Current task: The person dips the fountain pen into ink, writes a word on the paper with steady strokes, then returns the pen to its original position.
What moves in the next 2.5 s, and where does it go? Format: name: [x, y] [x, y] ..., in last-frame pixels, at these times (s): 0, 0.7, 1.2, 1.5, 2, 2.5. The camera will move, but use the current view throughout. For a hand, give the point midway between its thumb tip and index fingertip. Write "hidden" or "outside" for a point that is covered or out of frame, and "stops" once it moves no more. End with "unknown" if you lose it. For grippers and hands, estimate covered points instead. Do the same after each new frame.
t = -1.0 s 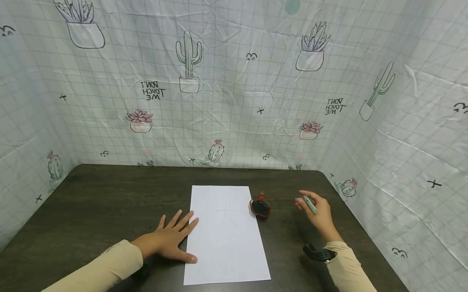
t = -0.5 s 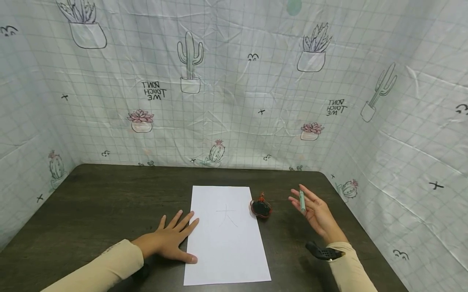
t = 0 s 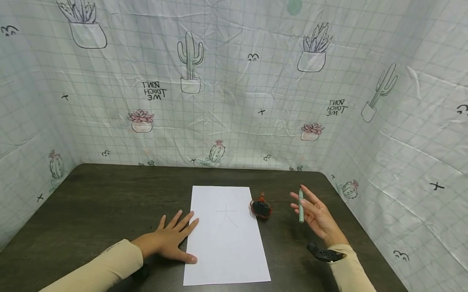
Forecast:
mint green fountain pen: [301, 206] [291, 204] [273, 199] [272, 198] stops
right hand: [309, 192] [295, 199] [283, 199] [282, 198] [278, 198] [278, 198]

